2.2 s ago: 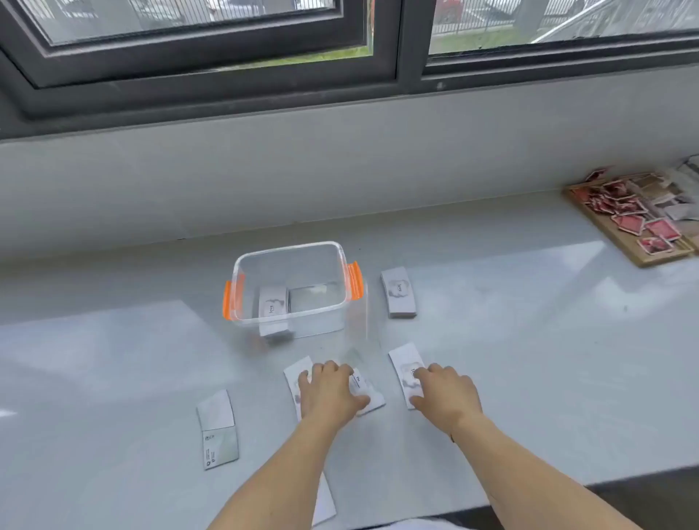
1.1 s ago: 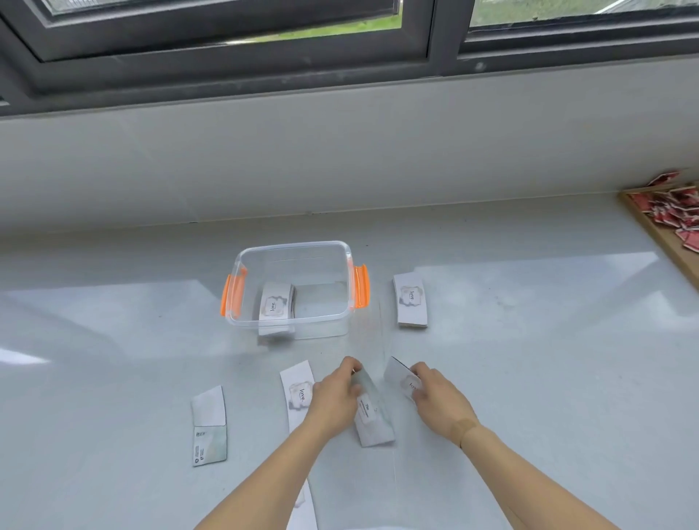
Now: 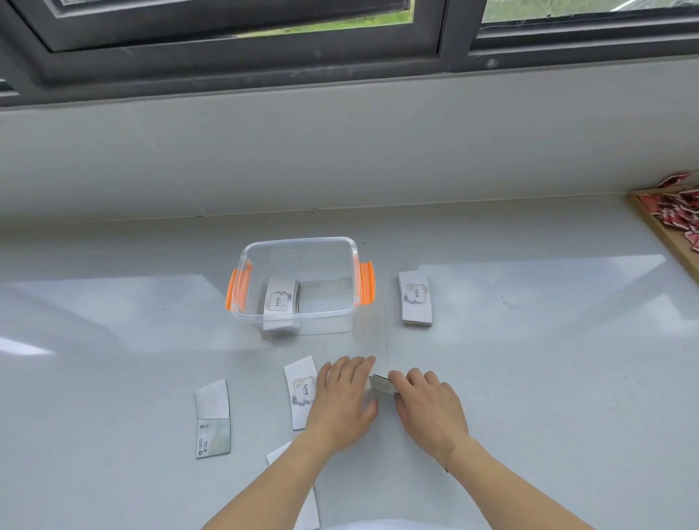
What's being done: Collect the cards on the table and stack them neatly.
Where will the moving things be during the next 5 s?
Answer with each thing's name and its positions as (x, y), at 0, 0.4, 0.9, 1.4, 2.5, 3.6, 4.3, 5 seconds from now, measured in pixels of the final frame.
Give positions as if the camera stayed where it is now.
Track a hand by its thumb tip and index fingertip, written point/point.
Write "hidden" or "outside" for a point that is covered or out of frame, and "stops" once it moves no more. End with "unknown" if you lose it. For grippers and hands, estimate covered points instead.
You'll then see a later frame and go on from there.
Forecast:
white card with love emblem: (303, 391) (305, 394) (313, 371) (365, 378) hidden hidden hidden hidden
white card with love emblem: (303, 497) (303, 497) (303, 497) (303, 497) (303, 497) (320, 397) hidden hidden
left hand: (372, 397)/(369, 358) (292, 400)/(319, 370) (288, 362)/(298, 353) (340, 373)/(365, 362) (325, 434)/(349, 396) (297, 384)/(309, 377) (355, 381)/(381, 368) (358, 400)/(374, 365)
right hand: (406, 401)/(399, 391) (399, 404)/(397, 387) (397, 403)/(394, 384) (395, 411)/(395, 355) (405, 414)/(397, 379) (404, 416)/(396, 378) (397, 419)/(397, 361) (402, 416)/(396, 374)

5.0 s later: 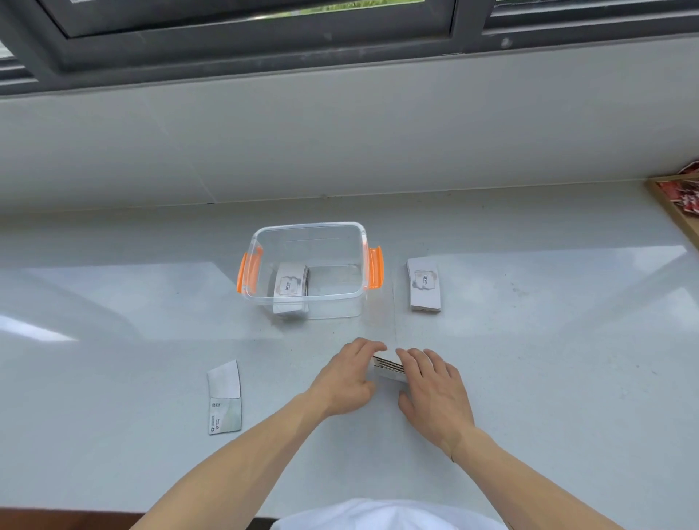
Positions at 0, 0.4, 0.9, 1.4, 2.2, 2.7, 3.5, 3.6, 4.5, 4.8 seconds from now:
white printed card (base of the card stack): (391, 366) (391, 370) (392, 369) (391, 370) (392, 370) (399, 372) (398, 372) (393, 371) (392, 376) (406, 352)
white and green card: (224, 398) (224, 398) (225, 410) (297, 374) hidden hidden hidden hidden hidden hidden
left hand: (365, 382)/(382, 349) (260, 412)/(282, 359) (240, 416)/(246, 372) (291, 344)/(299, 347) (369, 368)/(392, 356) (387, 372)/(397, 356) (383, 373)/(389, 361) (379, 374)/(385, 363) (370, 380)/(376, 368) (390, 359)/(393, 340)
right hand: (409, 399)/(404, 358) (409, 398)/(402, 360) (409, 397)/(402, 360) (409, 398)/(402, 360) (404, 403)/(402, 349) (409, 394)/(405, 357) (404, 383)/(404, 369) (403, 387)/(403, 373) (401, 385)/(402, 369) (419, 359)/(420, 350)

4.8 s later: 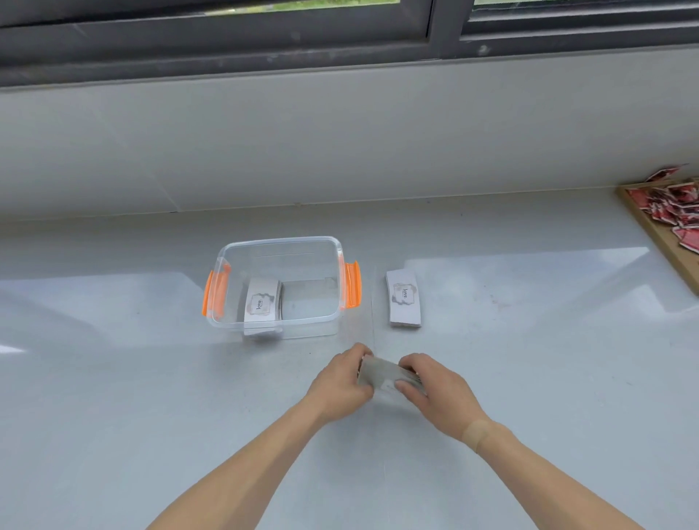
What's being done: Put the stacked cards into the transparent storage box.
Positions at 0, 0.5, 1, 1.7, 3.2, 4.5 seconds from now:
white printed card (base of the card stack): (387, 375) (408, 312) (401, 292) (400, 297) (356, 414) (351, 413)
left hand: (370, 382)/(372, 361) (394, 317)/(395, 310) (396, 296)/(392, 292) (394, 302)/(393, 304) (345, 431)/(351, 393) (322, 392)/(320, 372)
right hand: (400, 382)/(401, 372) (417, 309)/(418, 311) (414, 292)/(415, 295) (398, 304)/(408, 302) (369, 432)/(366, 410) (370, 436)/(360, 406)

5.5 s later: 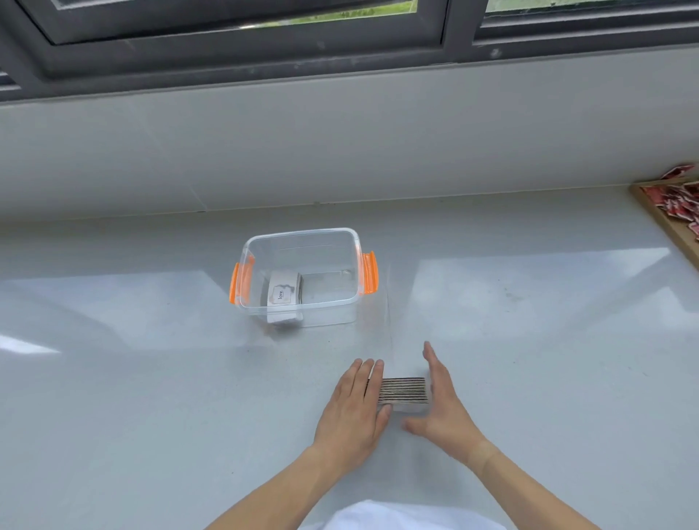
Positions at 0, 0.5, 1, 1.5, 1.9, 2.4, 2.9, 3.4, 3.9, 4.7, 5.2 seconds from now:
white printed card (base of the card stack): (401, 391) (401, 395) (398, 399) (394, 404) (379, 403) (373, 401) (373, 402) (373, 399) (353, 382) (304, 291) (319, 275)
left hand: (386, 401)/(375, 362) (386, 407)/(374, 371) (382, 409)/(370, 371) (380, 416)/(369, 377) (361, 414)/(360, 392) (357, 411)/(355, 390) (354, 411)/(352, 393) (353, 411)/(351, 392) (344, 392)/(340, 374) (296, 296)/(299, 287) (314, 274)/(311, 278)
right hand: (408, 417)/(426, 348) (428, 425)/(444, 370) (415, 418)/(433, 368) (400, 427)/(393, 381) (392, 414)/(394, 393) (390, 413)/(392, 392) (391, 416)/(392, 396) (383, 415)/(382, 392) (357, 399)/(361, 383) (292, 297)/(306, 303) (343, 235)/(351, 216)

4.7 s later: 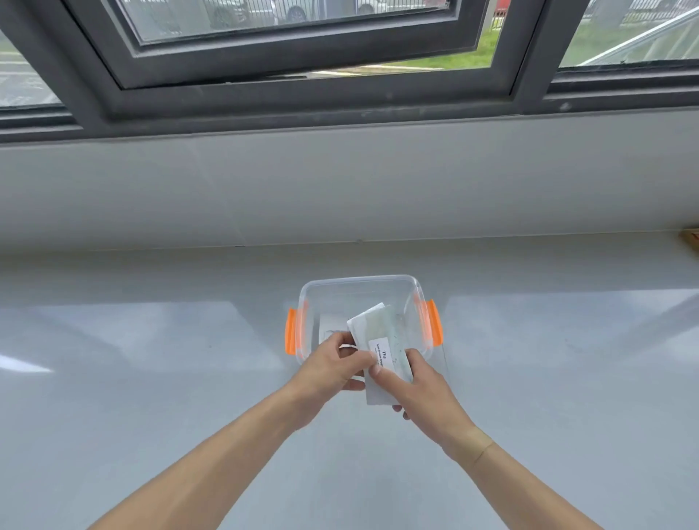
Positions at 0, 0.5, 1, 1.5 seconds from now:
white printed card (base of the card stack): (381, 352) (378, 324) (395, 339) (392, 340)
left hand: (374, 358)/(369, 344) (373, 324)/(370, 327) (387, 332)/(384, 342) (380, 332)/(381, 338)
right hand: (373, 362)/(382, 365) (409, 285)/(413, 264) (406, 286)/(406, 267) (405, 287)/(406, 268)

